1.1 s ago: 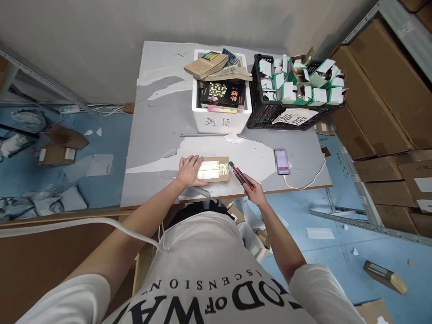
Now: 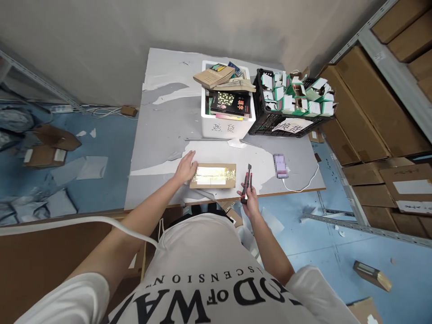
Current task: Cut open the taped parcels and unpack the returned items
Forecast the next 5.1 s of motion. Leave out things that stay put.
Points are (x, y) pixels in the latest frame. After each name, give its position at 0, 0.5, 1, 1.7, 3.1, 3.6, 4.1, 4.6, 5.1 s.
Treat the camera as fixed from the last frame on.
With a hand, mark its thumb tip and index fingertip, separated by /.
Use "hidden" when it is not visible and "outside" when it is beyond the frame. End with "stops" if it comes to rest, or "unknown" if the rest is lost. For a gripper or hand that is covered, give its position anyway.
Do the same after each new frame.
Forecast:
small taped cardboard mailer box: (213, 176) (213, 173) (209, 169) stops
red and black utility knife: (246, 184) (236, 177) (211, 146) (229, 181) (233, 173) (233, 174) (232, 180) (251, 180) (244, 176)
left hand: (198, 163)/(196, 153) (192, 168)/(192, 167) (199, 191)/(198, 190) (196, 169)/(190, 160) (201, 184)/(198, 160) (206, 184)/(202, 158) (206, 184)/(201, 159) (207, 182)/(201, 159) (204, 182)/(207, 177)
right hand: (248, 188)/(247, 186) (241, 176)/(242, 175) (219, 148)/(221, 148) (234, 188)/(233, 185) (236, 182)/(239, 172) (237, 185)/(236, 174) (238, 193)/(237, 182) (253, 190)/(257, 182) (244, 182)/(249, 173)

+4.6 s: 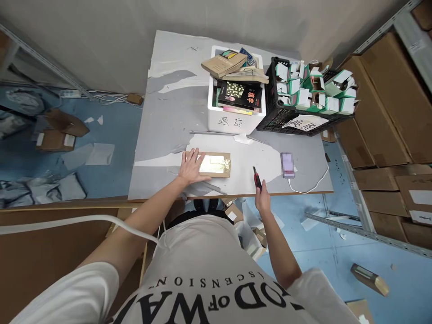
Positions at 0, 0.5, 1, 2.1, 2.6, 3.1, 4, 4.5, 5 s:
small taped cardboard mailer box: (211, 165) (211, 165) (205, 166) (205, 163) (203, 165) (203, 166) (206, 166) (204, 166) (202, 165)
red and black utility knife: (257, 181) (251, 175) (246, 181) stops
left hand: (210, 178)/(205, 154) (207, 178)/(211, 173) (207, 178)/(210, 173) (203, 182)/(203, 163) (188, 175)/(191, 158) (190, 170)/(194, 165) (198, 182)/(186, 154) stops
right hand: (257, 189)/(262, 181) (248, 180)/(254, 171) (218, 158)/(215, 155) (211, 173)/(210, 163) (215, 178)/(213, 179) (218, 174)/(213, 172) (223, 175)/(232, 155) (206, 171)/(216, 168) (203, 164)/(207, 165)

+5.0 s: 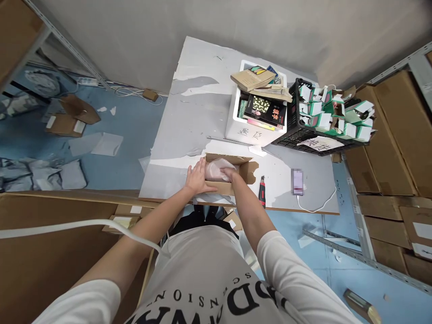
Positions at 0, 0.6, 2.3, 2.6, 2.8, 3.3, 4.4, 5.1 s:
white foam wrapping sheet: (219, 169) (240, 176) (153, 159) (167, 155) (167, 164) (135, 152) stops
pink book with tree picture: hidden (230, 172) (256, 162) (250, 170) (242, 172) (236, 184) (237, 185) (245, 198)
left hand: (216, 188)/(204, 160) (217, 185)/(204, 158) (148, 175)/(146, 177) (170, 170)/(149, 169) (203, 186)/(196, 174) (226, 201)/(227, 192) (220, 204)/(221, 195) (227, 205)/(230, 200)
right hand: (218, 170)/(222, 171) (245, 178)/(244, 172) (273, 177)/(273, 175) (266, 189)/(265, 188) (253, 195)/(250, 194) (264, 182)/(262, 168) (259, 176)/(254, 176) (262, 176)/(253, 164)

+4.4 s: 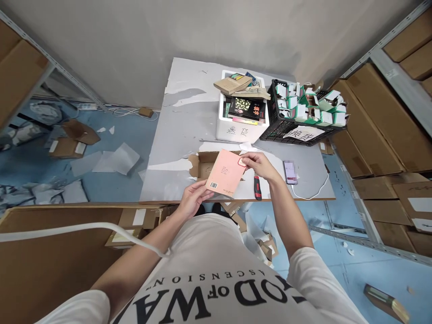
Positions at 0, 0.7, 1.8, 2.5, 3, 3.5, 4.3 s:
small taped cardboard mailer box: (207, 167) (207, 167) (207, 167) (207, 167) (207, 167) (227, 161) (227, 168)
pink book with tree picture: (227, 174) (235, 184) (232, 167) (249, 105) stops
left hand: (209, 188)/(211, 182) (217, 188)/(220, 186) (220, 181)/(222, 180) (205, 173)/(204, 174) (197, 186)/(192, 181) (204, 179)/(203, 175) (206, 187)/(205, 181)
right hand: (241, 159)/(238, 162) (243, 157)/(235, 150) (242, 148)/(238, 149) (262, 107)/(260, 104) (245, 178)/(245, 172) (242, 180)/(241, 179) (239, 191)/(240, 184)

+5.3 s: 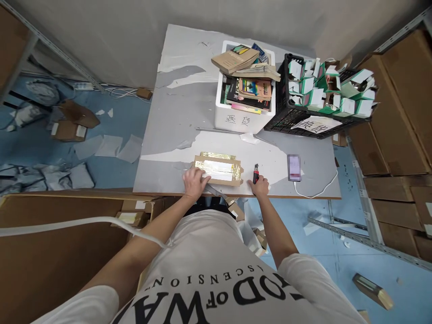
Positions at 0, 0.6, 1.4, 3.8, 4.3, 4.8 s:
small taped cardboard mailer box: (218, 169) (215, 170) (215, 172) (240, 202) (243, 215) (244, 224)
red and black utility knife: (256, 176) (213, 172) (233, 173) (254, 174) stops
left hand: (209, 176)/(204, 172) (208, 187)/(212, 178) (204, 185)/(212, 178) (217, 210)/(216, 188) unknown
right hand: (249, 180)/(257, 177) (220, 175)/(207, 169) (242, 177)/(227, 173) (266, 225)/(264, 221) unknown

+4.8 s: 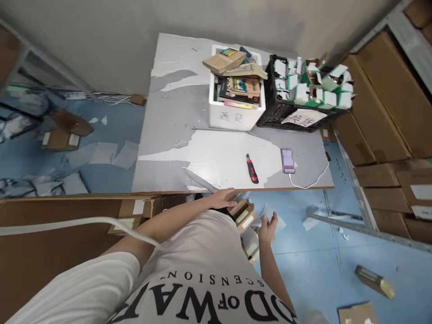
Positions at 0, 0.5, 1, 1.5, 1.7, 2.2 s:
right hand: (266, 218)/(275, 213) (207, 174)/(209, 161) (139, 203)/(136, 191) (89, 231)/(88, 221) (104, 218)/(107, 212) (161, 198)/(166, 199)

